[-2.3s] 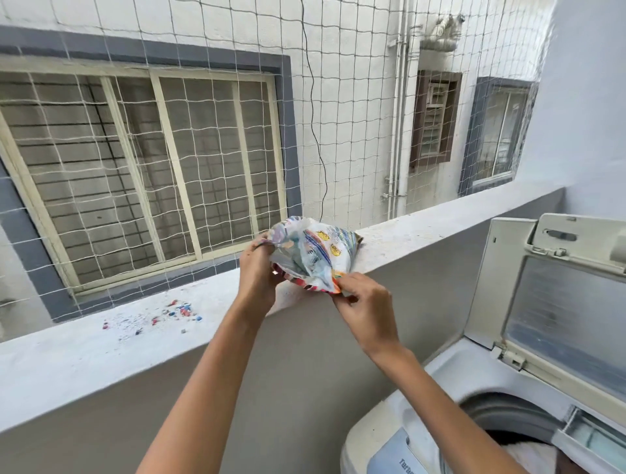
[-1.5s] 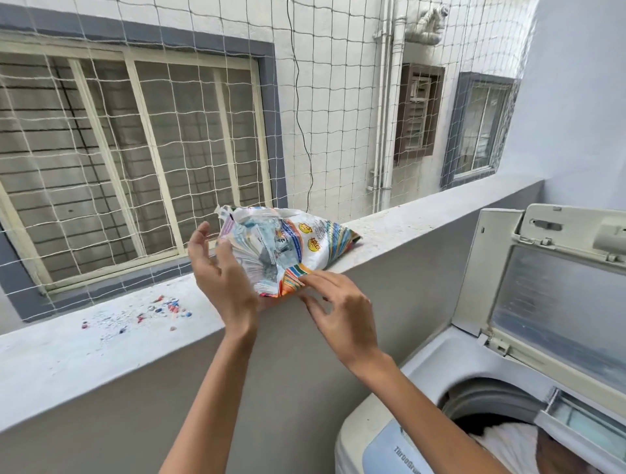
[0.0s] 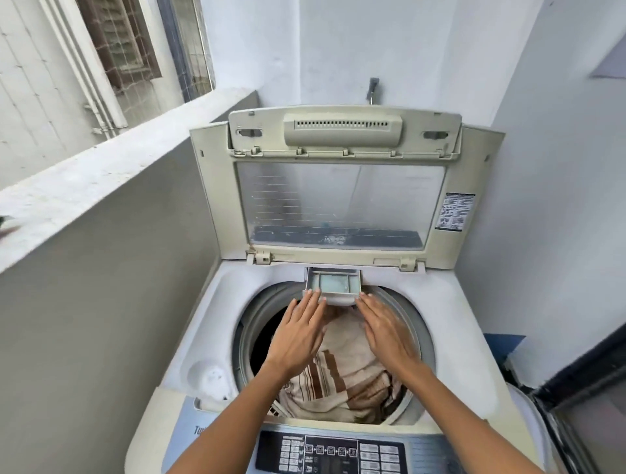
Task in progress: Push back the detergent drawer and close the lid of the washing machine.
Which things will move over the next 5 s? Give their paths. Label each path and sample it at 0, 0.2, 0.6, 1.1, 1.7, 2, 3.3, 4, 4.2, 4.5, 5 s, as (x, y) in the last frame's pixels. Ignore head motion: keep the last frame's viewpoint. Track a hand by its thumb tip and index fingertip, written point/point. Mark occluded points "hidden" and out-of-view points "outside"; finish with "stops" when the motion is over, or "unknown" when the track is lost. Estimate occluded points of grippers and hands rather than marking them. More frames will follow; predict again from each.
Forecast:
left hand: (323, 328)/(318, 304) (324, 333)/(321, 302) (322, 331)/(321, 299) (322, 325)/(323, 295) (323, 303)/(323, 281) (323, 297)/(324, 276) (330, 283)/(327, 256) (345, 139)/(345, 104) (348, 113)/(342, 80) (349, 97)/(338, 70) (350, 97)/(334, 114)
right hand: (368, 332)/(358, 304) (364, 343)/(353, 313) (345, 350)/(347, 303) (345, 332)/(348, 299) (342, 315)/(347, 285) (344, 309)/(347, 282) (341, 285)/(344, 257) (354, 137)/(358, 106) (359, 114)/(361, 89) (359, 91)/(366, 118) (356, 94)/(373, 117)

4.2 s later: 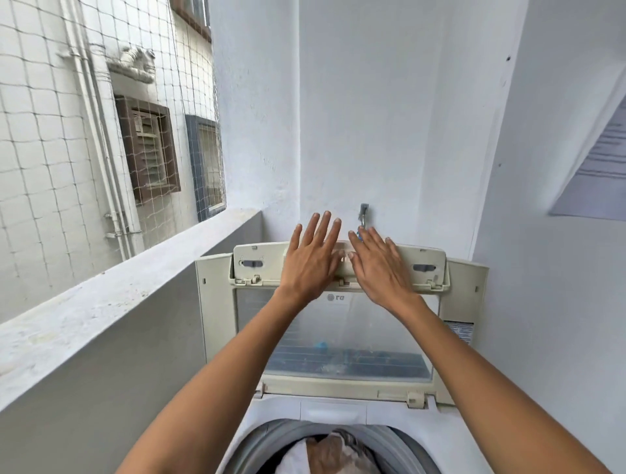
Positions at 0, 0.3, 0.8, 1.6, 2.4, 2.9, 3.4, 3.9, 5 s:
folding washing machine lid with window: (337, 324) (337, 321) (338, 322) (339, 332) (339, 384) (338, 432) outside outside outside
left hand: (342, 251)/(335, 222) (342, 234)/(331, 211) (343, 234)/(329, 245) (346, 252)/(321, 272) (355, 366)/(336, 366) outside outside outside outside
right hand: (352, 251)/(352, 229) (350, 231)/(359, 251) (349, 232)/(365, 252) (350, 252)/(358, 270) (353, 353)/(350, 354) outside/(349, 456) outside outside outside

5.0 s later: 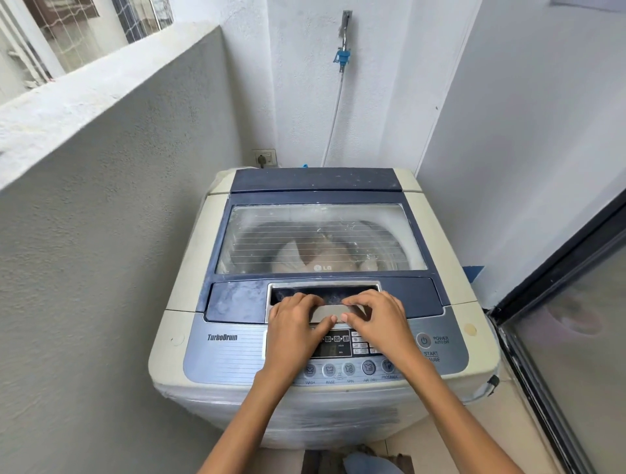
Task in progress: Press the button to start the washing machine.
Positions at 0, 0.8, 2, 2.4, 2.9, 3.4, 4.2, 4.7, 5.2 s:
left hand: (335, 313)/(323, 300) (342, 316)/(330, 307) (444, 380)/(421, 348) (448, 380)/(421, 353) (448, 363)/(422, 324) (451, 360)/(432, 318) (374, 309)/(376, 307) (297, 291)/(332, 304) (296, 296)/(328, 306)
right hand: (339, 310)/(340, 297) (358, 310)/(351, 295) (439, 372)/(428, 340) (439, 386)/(428, 341) (441, 388)/(427, 344) (440, 384)/(426, 343) (404, 327)/(389, 313) (357, 296)/(326, 318) (349, 291)/(323, 312)

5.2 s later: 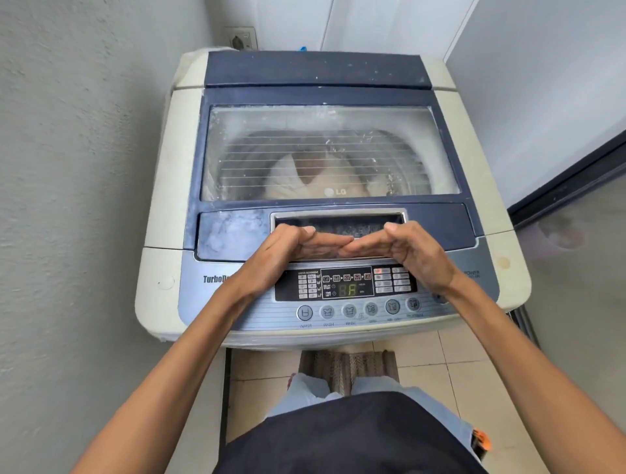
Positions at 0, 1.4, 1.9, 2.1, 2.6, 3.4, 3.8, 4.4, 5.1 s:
left hand: (312, 232)/(350, 243) (310, 232)/(348, 241) (316, 231)/(348, 239) (310, 231)/(349, 242) (312, 233)/(349, 243) (370, 247)/(377, 234) (453, 309)/(444, 290) (429, 362)/(419, 308) (429, 360)/(420, 308)
right hand: (379, 225)/(343, 249) (380, 227)/(345, 246) (377, 228)/(345, 246) (377, 228)/(344, 249) (378, 228)/(345, 247) (387, 248)/(372, 238) (462, 274)/(446, 260) (472, 319)/(446, 287) (477, 322)/(447, 289)

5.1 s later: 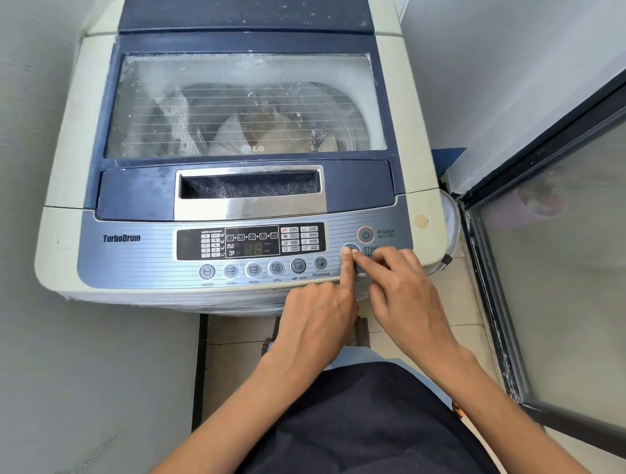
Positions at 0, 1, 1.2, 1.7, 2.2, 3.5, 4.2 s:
left hand: (335, 318)/(332, 268) (278, 218)/(292, 220) (208, 180)/(258, 190) (204, 167)/(254, 180) (208, 178)/(254, 190) (211, 178)/(251, 191) (220, 171)/(255, 178)
right hand: (379, 280)/(355, 247) (300, 228)/(286, 218) (286, 196)/(262, 199) (277, 178)/(247, 201) (276, 178)/(250, 201) (268, 168)/(249, 199) (263, 180)/(247, 191)

